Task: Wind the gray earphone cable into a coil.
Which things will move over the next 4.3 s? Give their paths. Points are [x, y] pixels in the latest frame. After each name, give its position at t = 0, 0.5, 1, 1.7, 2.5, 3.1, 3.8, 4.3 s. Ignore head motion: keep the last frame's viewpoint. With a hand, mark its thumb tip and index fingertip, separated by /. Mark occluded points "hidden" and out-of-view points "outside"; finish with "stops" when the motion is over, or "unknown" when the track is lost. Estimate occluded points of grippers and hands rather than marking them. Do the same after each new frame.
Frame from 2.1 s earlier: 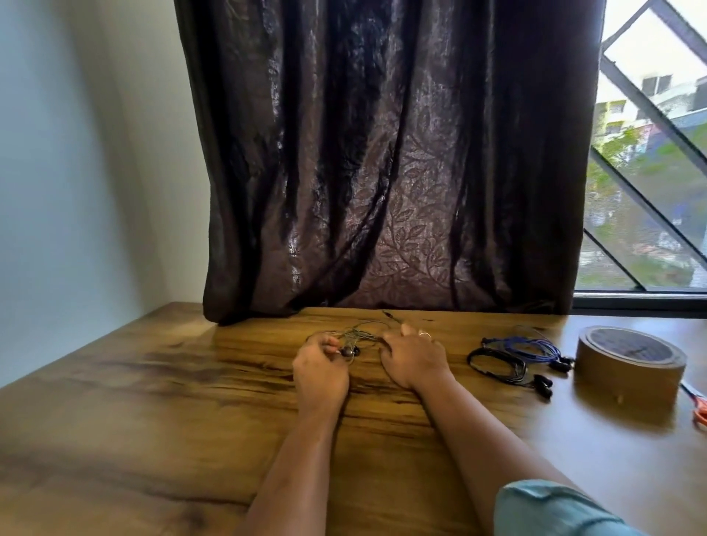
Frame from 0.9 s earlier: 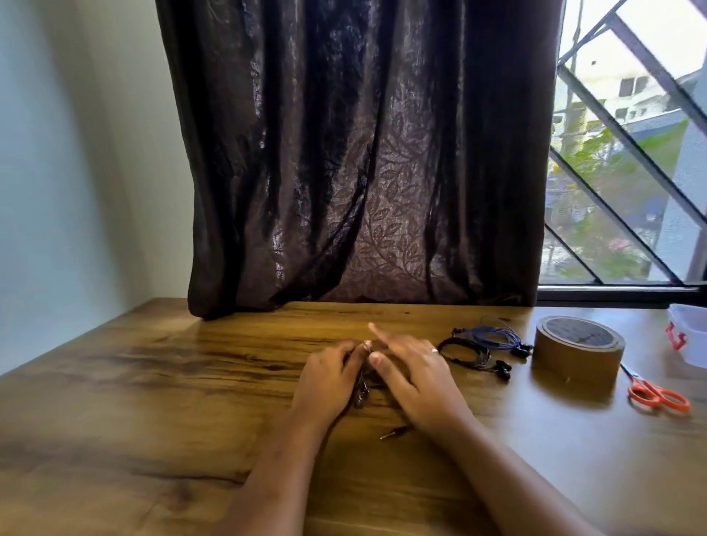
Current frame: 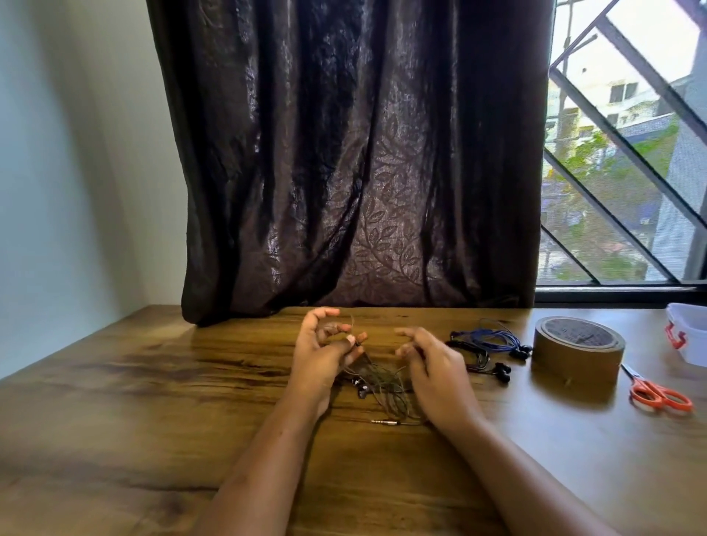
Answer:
gray earphone cable: [382, 386] [385, 394] [395, 368] [368, 359] [373, 361] [357, 358] [327, 338] [353, 371]
left hand: [351, 337]/[344, 312] [368, 337]/[361, 318] [318, 307]/[334, 331] [308, 295]/[344, 311] [296, 303]/[321, 314] [317, 298]/[341, 304] [283, 325]/[280, 279] [339, 324]/[330, 292]
right hand: [405, 345]/[391, 330] [398, 341]/[393, 352] [423, 326]/[415, 333] [378, 365]/[386, 365] [444, 319]/[428, 319] [426, 319]/[430, 350] [423, 327]/[437, 343] [418, 316]/[376, 351]

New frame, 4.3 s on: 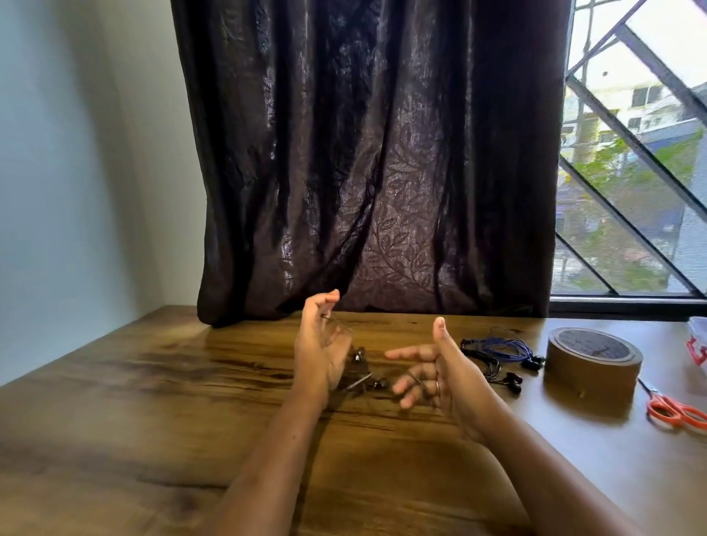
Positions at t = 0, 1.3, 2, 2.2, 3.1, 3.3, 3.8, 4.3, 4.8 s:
gray earphone cable: [362, 377] [377, 386] [382, 391] [378, 386] [399, 388] [398, 392] [378, 385] [376, 374] [387, 389]
left hand: [349, 330]/[341, 297] [406, 367]/[398, 348] [399, 359]/[402, 352] [398, 370]/[396, 355] [390, 374]/[386, 375] [388, 377]/[392, 366] [328, 307]/[354, 332] [351, 310]/[383, 334] [406, 355]/[392, 306]
right hand: [428, 324]/[386, 357] [406, 358]/[402, 341] [410, 356]/[411, 352] [403, 360]/[402, 353] [446, 346]/[438, 339] [431, 340]/[427, 334] [444, 347]/[433, 337] [379, 378]/[384, 335] [421, 337]/[404, 337]

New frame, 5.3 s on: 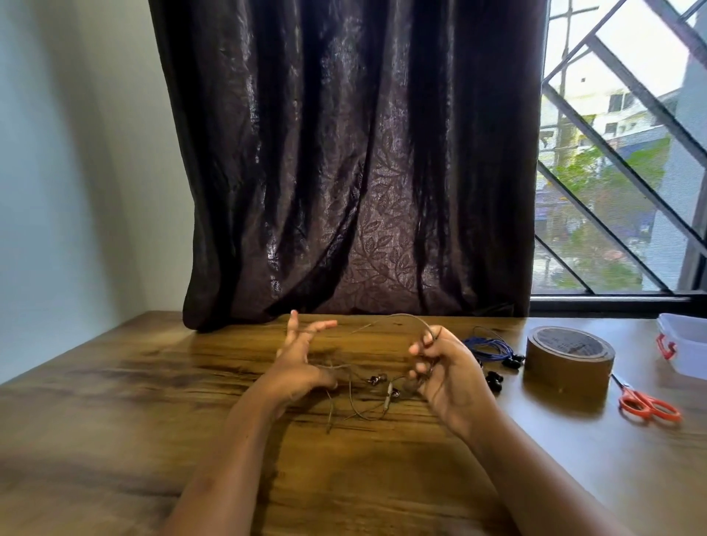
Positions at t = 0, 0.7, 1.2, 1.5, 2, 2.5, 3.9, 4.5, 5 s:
gray earphone cable: [369, 384] [351, 378] [362, 386] [348, 378] [370, 379] [354, 379] [401, 401] [421, 385] [426, 383]
left hand: [341, 385]/[348, 322] [298, 327]/[271, 287] [368, 398]/[375, 367] [302, 378]/[320, 373] [311, 381]/[328, 367] [313, 352]/[335, 344] [416, 361]/[409, 315] [324, 336]/[333, 326] [276, 315]/[288, 331]
right hand: [421, 355]/[423, 345] [399, 348]/[392, 336] [429, 327]/[404, 329] [422, 347]/[417, 350] [469, 326]/[454, 327] [399, 367]/[392, 375] [403, 334]/[385, 344] [465, 319]/[445, 315] [457, 324]/[439, 325]

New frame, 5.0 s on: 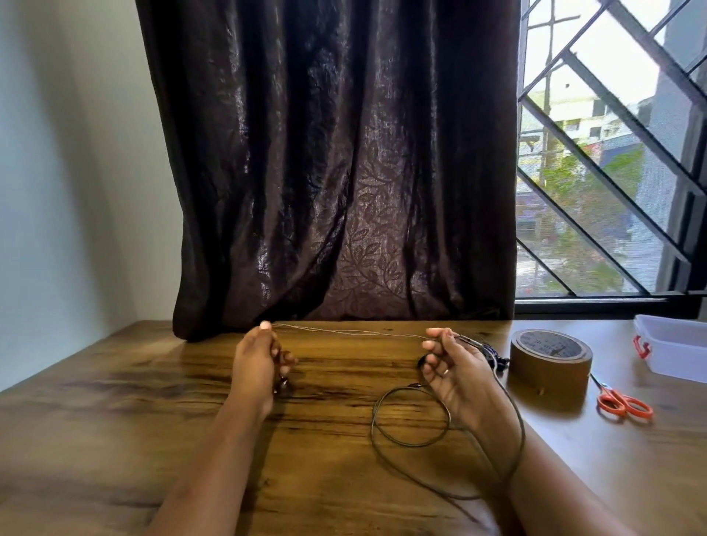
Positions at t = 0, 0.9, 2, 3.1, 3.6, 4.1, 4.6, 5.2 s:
gray earphone cable: [413, 388] [395, 417] [382, 358] [362, 389] [354, 349] [368, 412] [377, 428] [366, 421]
left hand: [266, 324]/[278, 339] [386, 358]/[392, 343] [283, 313]/[306, 321] [356, 356]/[360, 364] [276, 341]/[271, 344] [364, 404]/[391, 377] [409, 387]/[413, 388] [365, 329]/[379, 343]
right hand: [442, 329]/[425, 331] [384, 359]/[375, 358] [431, 331]/[421, 331] [403, 343]/[393, 352] [410, 335]/[398, 346] [401, 350]/[392, 362] [384, 357]/[377, 345] [409, 338]/[407, 355]

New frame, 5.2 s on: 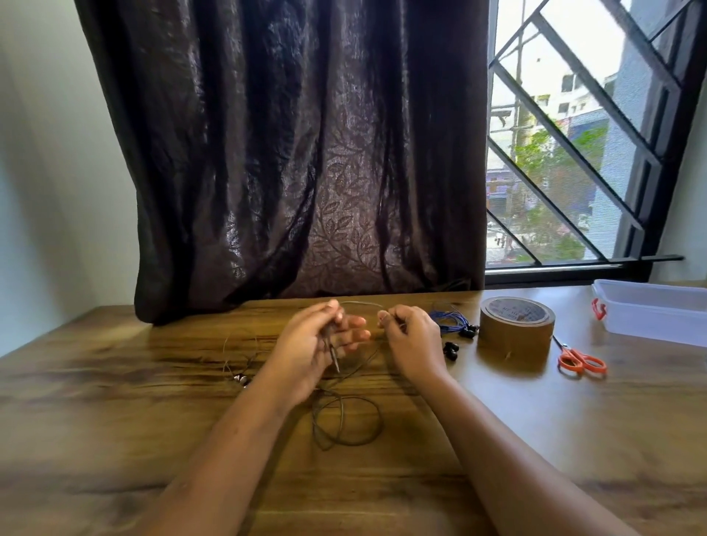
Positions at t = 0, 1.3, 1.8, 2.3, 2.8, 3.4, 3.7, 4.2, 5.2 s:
gray earphone cable: [340, 392] [334, 350] [283, 306] [336, 338] [333, 318] [265, 293] [335, 320] [347, 332] [269, 285]
left hand: [337, 302]/[351, 314] [335, 299]/[364, 291] [284, 284]/[264, 253] [331, 321]/[345, 307] [333, 305]/[372, 295] [275, 291]/[254, 252] [336, 322]/[358, 300] [341, 312]/[377, 315] [281, 287]/[269, 250]
right hand: [382, 310]/[380, 326] [363, 305]/[358, 323] [300, 366]/[299, 375] [363, 312]/[364, 320] [376, 320]/[372, 329] [322, 340]/[330, 352] [355, 309]/[364, 321] [369, 304]/[365, 314] [320, 347]/[316, 355]

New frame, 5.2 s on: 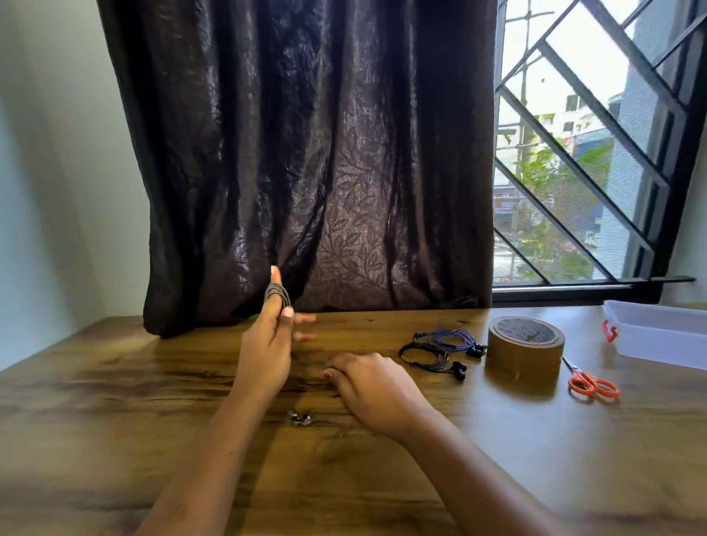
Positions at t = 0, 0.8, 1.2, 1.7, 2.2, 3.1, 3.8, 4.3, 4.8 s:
gray earphone cable: [278, 301] [337, 365] [333, 351] [274, 326] [291, 315] [331, 369] [332, 351] [333, 352] [343, 355]
left hand: [290, 304]/[280, 266] [339, 345]/[365, 355] [343, 331]/[374, 317] [262, 297]/[268, 279] [302, 315]/[299, 280] [324, 356]/[358, 368] [324, 329]/[360, 323] [325, 329]/[359, 322] [321, 329]/[328, 341]
right hand: [327, 365]/[323, 372] [363, 328]/[355, 332] [363, 329]/[349, 334] [327, 367]/[314, 381] [310, 380]/[312, 394] [347, 341]/[334, 340] [348, 347]/[329, 348] [333, 347]/[319, 357] [358, 345]/[357, 320]

